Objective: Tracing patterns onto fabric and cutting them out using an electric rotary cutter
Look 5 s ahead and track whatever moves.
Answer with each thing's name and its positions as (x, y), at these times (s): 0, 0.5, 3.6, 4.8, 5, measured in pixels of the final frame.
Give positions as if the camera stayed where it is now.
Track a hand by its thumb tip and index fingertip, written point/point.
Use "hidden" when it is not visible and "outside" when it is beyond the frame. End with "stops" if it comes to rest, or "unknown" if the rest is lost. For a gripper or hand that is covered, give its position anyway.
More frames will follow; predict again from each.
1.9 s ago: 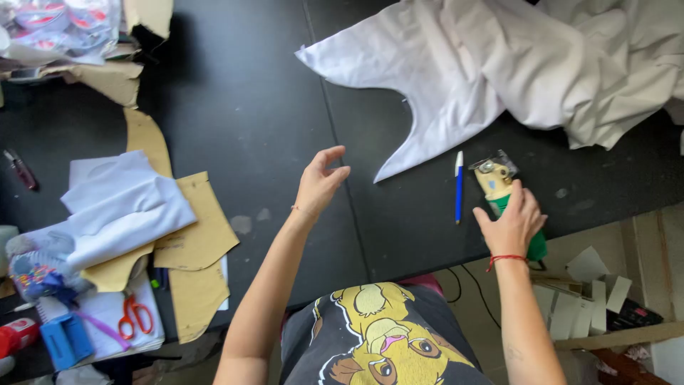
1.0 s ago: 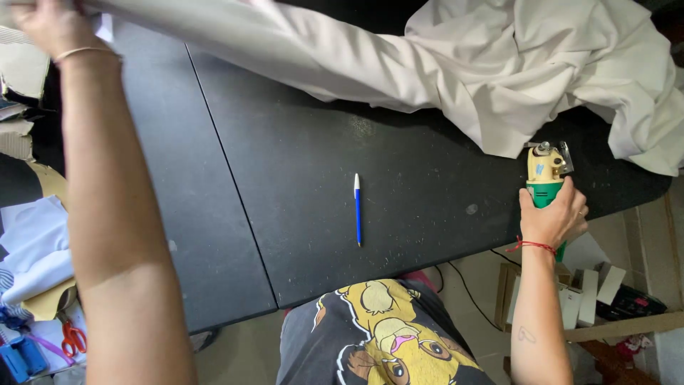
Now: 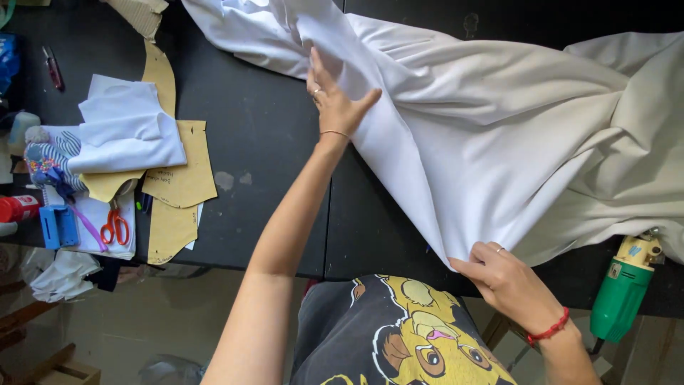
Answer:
large white fabric: (481, 134) (476, 145) (415, 96) (350, 122) (350, 122)
blue pen with white cap: (441, 227) (441, 227) (441, 227) (444, 239) (466, 256)
left hand: (371, 90)/(313, 54) (325, 110)/(315, 84) (260, 100)/(256, 99) (321, 184)/(286, 162) (253, 203)/(222, 191)
right hand: (475, 273)/(451, 263) (499, 291)/(489, 265) (646, 122)/(665, 140) (441, 229)/(452, 239) (461, 250)/(465, 257)

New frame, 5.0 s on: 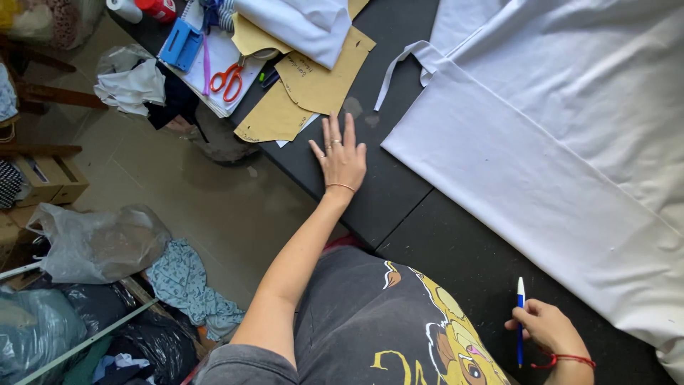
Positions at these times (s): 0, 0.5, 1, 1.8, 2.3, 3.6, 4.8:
large white fabric: (561, 139) (561, 139) (561, 139) (561, 139) (561, 139) (636, 160) (593, 181)
blue pen with white cap: (520, 321) (519, 287) (534, 293) (628, 272) (586, 239) (611, 270) (652, 357)
large brown paper bodysuit pattern: (254, 38) (254, 38) (291, 23) (520, 243) (540, 237) (534, 188) (534, 188)
left hand: (365, 146)/(350, 117) (297, 71)/(289, 47) (258, 34)/(270, 36) (457, 251)/(453, 235) (460, 248)/(456, 236) (407, 132)/(396, 128) (384, 172)/(367, 170)
right hand: (516, 312)/(515, 320) (521, 282)/(516, 295) (531, 290)/(523, 302) (582, 258)/(598, 259) (551, 247)/(547, 230) (587, 293)/(597, 274) (641, 367)/(645, 346)

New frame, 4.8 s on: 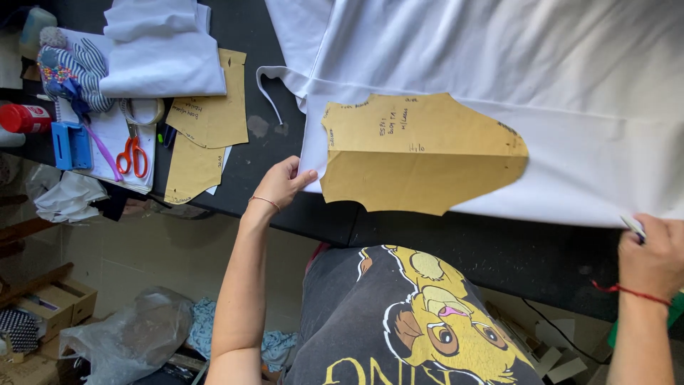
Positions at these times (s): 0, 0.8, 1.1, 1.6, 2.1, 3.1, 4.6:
large white fabric: (502, 91) (462, 92) (468, 99) (483, 94) (481, 79) (465, 91) (465, 91)
blue pen with white cap: (635, 230) (588, 81) (589, 105) (631, 160) (596, 118) (526, 161) (592, 257)
large brown paper bodysuit pattern: (419, 153) (419, 153) (419, 153) (419, 153) (419, 153) (400, 156) (428, 163)
left hand: (313, 172)/(296, 180) (276, 53)/(265, 46) (291, 59)/(289, 44) (311, 132)/(293, 126) (312, 102)/(315, 88) (412, 181)/(427, 172) (481, 214)/(498, 181)
right hand: (638, 236)/(634, 215) (596, 96)/(593, 56) (580, 113)/(575, 102) (597, 171)/(623, 175) (561, 130)/(583, 112) (500, 164)/(511, 170) (574, 241)/(588, 246)

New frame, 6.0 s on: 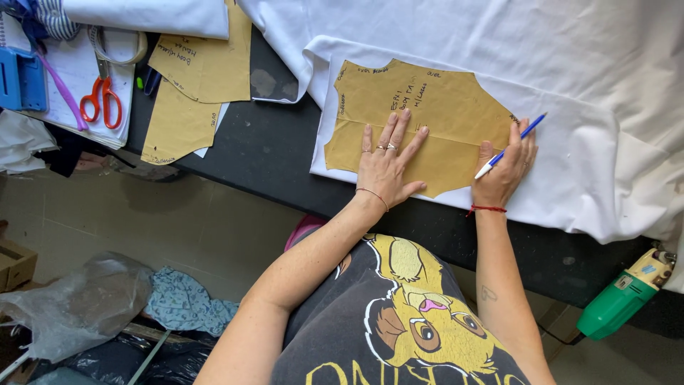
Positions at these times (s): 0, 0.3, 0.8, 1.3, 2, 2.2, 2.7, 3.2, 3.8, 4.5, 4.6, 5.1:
blue pen with white cap: (510, 147) (519, 147) (516, 150) (515, 148) (516, 148) (517, 149) (477, 137) (322, 132) (342, 121) (344, 52) (342, 48) (369, 36)
large brown paper bodysuit pattern: (422, 128) (420, 128) (425, 129) (415, 125) (413, 123) (414, 123) (407, 124) (414, 127) stops
left hand: (423, 185)/(426, 129) (421, 187)/(424, 129) (356, 152)/(337, 119) (325, 150)/(317, 138) (404, 170)/(411, 140) (413, 178)/(420, 136) (411, 178)/(416, 136) (410, 171)/(396, 152) (409, 172)/(401, 157) (407, 176)/(410, 139) stops
right hand: (485, 141)/(515, 124) (502, 137)/(519, 127) (492, 138)/(515, 132) (489, 134)/(512, 133) (489, 135)/(513, 135) (490, 136)/(514, 134) (462, 131)/(466, 109) (308, 157)/(308, 152) (321, 136)/(320, 130) (325, 76)/(328, 74) (324, 72)/(327, 70) (343, 49)/(346, 47)

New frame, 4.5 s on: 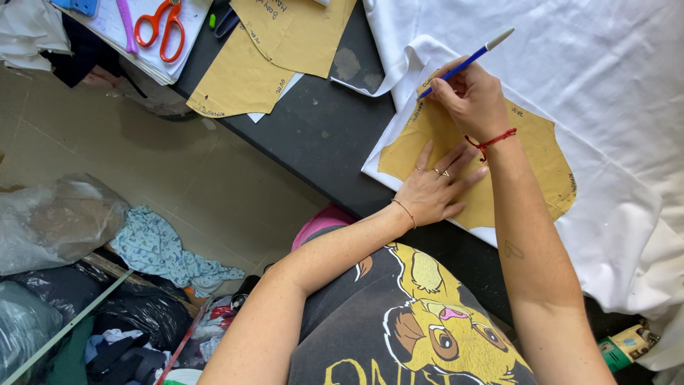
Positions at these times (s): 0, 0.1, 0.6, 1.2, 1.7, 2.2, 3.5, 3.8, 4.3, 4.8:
blue pen with white cap: (466, 63) (465, 59) (501, 55) (536, 99) (562, 104) (615, 157) (497, 263) (551, 278) (464, 212) (526, 251)
left hand: (464, 202)/(485, 169) (464, 202)/(484, 169) (464, 202)/(487, 168) (470, 204)/(490, 171) (473, 204)/(498, 171) (490, 185)/(500, 174) (500, 208)/(560, 215) (471, 211)/(519, 203) (410, 189)/(419, 170) (411, 190)/(422, 171)
right hand: (434, 81)/(437, 80) (435, 77)/(438, 76) (465, 60)/(468, 59) (503, 90)/(504, 88) (532, 93)/(529, 94) (593, 138)/(590, 135) (499, 245)/(507, 246) (520, 254)/(521, 254) (440, 207)/(438, 200) (498, 239)/(495, 233)

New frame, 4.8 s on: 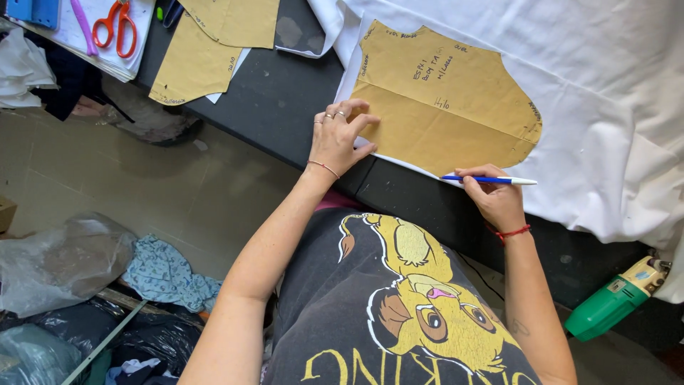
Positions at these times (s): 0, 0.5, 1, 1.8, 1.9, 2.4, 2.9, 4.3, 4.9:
green electric rotary cutter: (617, 298) (617, 298) (617, 298) (617, 298) (617, 298) (619, 294) (496, 278) (453, 184) (503, 189)
blue pen with white cap: (488, 180) (388, 127) (405, 134) (549, 241) stops
large brown paper bodysuit pattern: (444, 103) (444, 103) (444, 103) (465, 111) (408, 82) outside outside stops
left hand: (372, 146)/(375, 122) (340, 118)/(349, 114) (341, 118)/(349, 114) (392, 116)/(375, 125) (337, 87)/(322, 106) (181, 32)/(184, 40) (400, 150)/(415, 147) (420, 163)/(440, 159) (421, 159)/(435, 157)
right hand: (463, 177)/(459, 172) (368, 130)/(365, 124) (383, 138)/(378, 132) (545, 242)/(544, 257) (581, 265)/(592, 270) (595, 290)/(625, 304) (483, 275)/(490, 268) (453, 152)/(450, 182) (502, 166)/(505, 185)

